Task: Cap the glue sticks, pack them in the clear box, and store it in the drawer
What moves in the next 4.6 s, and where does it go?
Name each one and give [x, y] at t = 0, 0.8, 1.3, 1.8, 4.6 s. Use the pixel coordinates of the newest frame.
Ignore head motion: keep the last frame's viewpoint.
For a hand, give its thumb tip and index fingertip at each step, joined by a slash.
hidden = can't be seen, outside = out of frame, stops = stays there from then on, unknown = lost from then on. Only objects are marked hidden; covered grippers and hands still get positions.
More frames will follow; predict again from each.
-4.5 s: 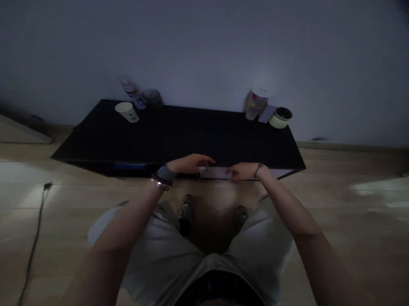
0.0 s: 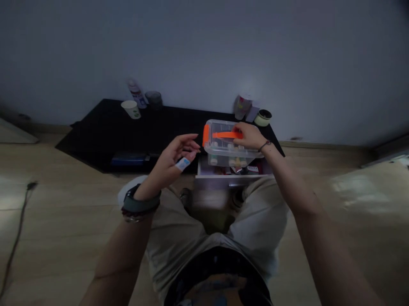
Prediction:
clear box with orange latches: [231, 148] [208, 133] [207, 133] [210, 132] [196, 129]
clear lid with orange handle: [230, 135] [207, 123] [207, 123] [209, 125] [251, 137]
left hand: [196, 155]/[198, 137] [186, 124]/[188, 128] [184, 119]/[186, 126] [188, 123]/[186, 124] [176, 124]/[175, 124]
right hand: [234, 140]/[233, 134] [210, 126]/[207, 122] [227, 119]/[229, 123] [231, 120]/[231, 121] [243, 124]/[246, 124]

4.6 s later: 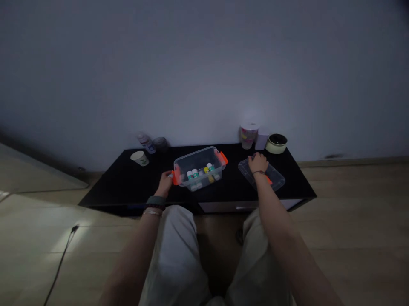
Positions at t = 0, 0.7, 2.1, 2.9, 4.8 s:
clear box with orange latches: [199, 169] [199, 167] [182, 163] stops
green glue stick: [211, 169] hidden [215, 174] [213, 173] [234, 164]
yellow glue stick: [207, 173] [207, 173] [207, 173] [207, 173] [194, 163]
white glue cap: [209, 165] hidden [220, 166] stops
left hand: [173, 172]/[173, 171] [201, 185]/[206, 178] [214, 170]/[218, 178] [217, 178]/[216, 172] [212, 172]/[210, 164]

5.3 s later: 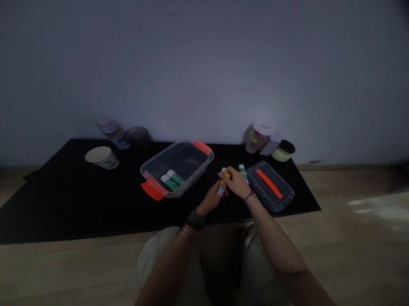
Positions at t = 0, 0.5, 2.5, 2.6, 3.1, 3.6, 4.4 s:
yellow glue stick: [222, 183] [222, 206] hidden [206, 173] [206, 177] stops
green glue stick: [176, 178] [176, 178] [174, 161] [197, 148] [223, 183] [226, 209] [224, 182]
yellow glue cap: [227, 174] [265, 158] [230, 169] stops
white glue cap: [171, 173] [171, 173] [166, 160] [188, 142] [226, 172] [273, 158] [238, 176]
left hand: [225, 184]/[227, 187] [220, 189]/[224, 204] [216, 181]/[219, 175] [217, 179]/[220, 175] [226, 180]/[227, 187] [227, 191]/[233, 207] [231, 196]/[225, 180]
right hand: [221, 174]/[227, 178] [252, 156]/[251, 164] [180, 161]/[184, 157] [196, 155]/[199, 151] [224, 172]/[227, 174] [254, 158]/[251, 168] [220, 177]/[224, 179]

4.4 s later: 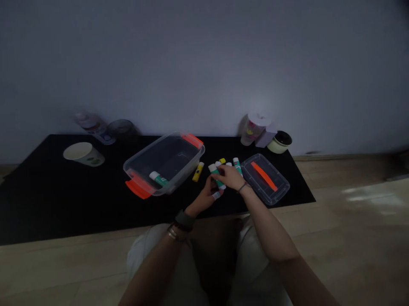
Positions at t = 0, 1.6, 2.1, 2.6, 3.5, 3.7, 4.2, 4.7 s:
green glue stick: [217, 177] hidden [218, 156] stops
green glue stick: [159, 179] [175, 151] [218, 181] [212, 193] [208, 177] [205, 177] stops
white glue cap: [229, 165] [229, 165] [229, 165] [229, 165] [229, 165] [229, 165] [234, 190] [229, 187]
white glue cap: [153, 175] [175, 137] [218, 166] [219, 170] [220, 177] stops
left hand: [224, 191]/[218, 174] [209, 173]/[215, 173] [221, 182]/[221, 188] [212, 188]/[214, 200] [210, 184]/[203, 176] [205, 198]/[202, 192] [214, 238]/[207, 237] [207, 237]/[201, 243]
right hand: [212, 172]/[217, 173] [168, 153]/[172, 141] [216, 168]/[224, 171] unknown

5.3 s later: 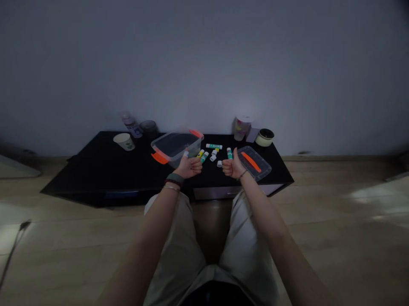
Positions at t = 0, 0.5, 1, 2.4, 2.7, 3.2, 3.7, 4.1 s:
green glue stick: [229, 155] [229, 155] [229, 155] [204, 164] [206, 165] [211, 166] [210, 169] [210, 170]
white glue cap: [220, 163] [220, 163] [220, 163] hidden [220, 151] [216, 151] [213, 157] [214, 157]
left hand: [189, 147]/[191, 162] [191, 152]/[192, 166] [208, 154]/[205, 162] [207, 153]/[208, 157] [210, 157]/[211, 160] [213, 159]/[213, 161] [212, 160]/[214, 164] [212, 159]/[214, 164]
right hand: [236, 147]/[230, 164] [234, 153]/[230, 167] [216, 157]/[220, 160] [218, 165]/[222, 166] [220, 150]/[219, 153] [216, 151]/[215, 151] [212, 155]/[216, 158] [213, 152]/[217, 161]

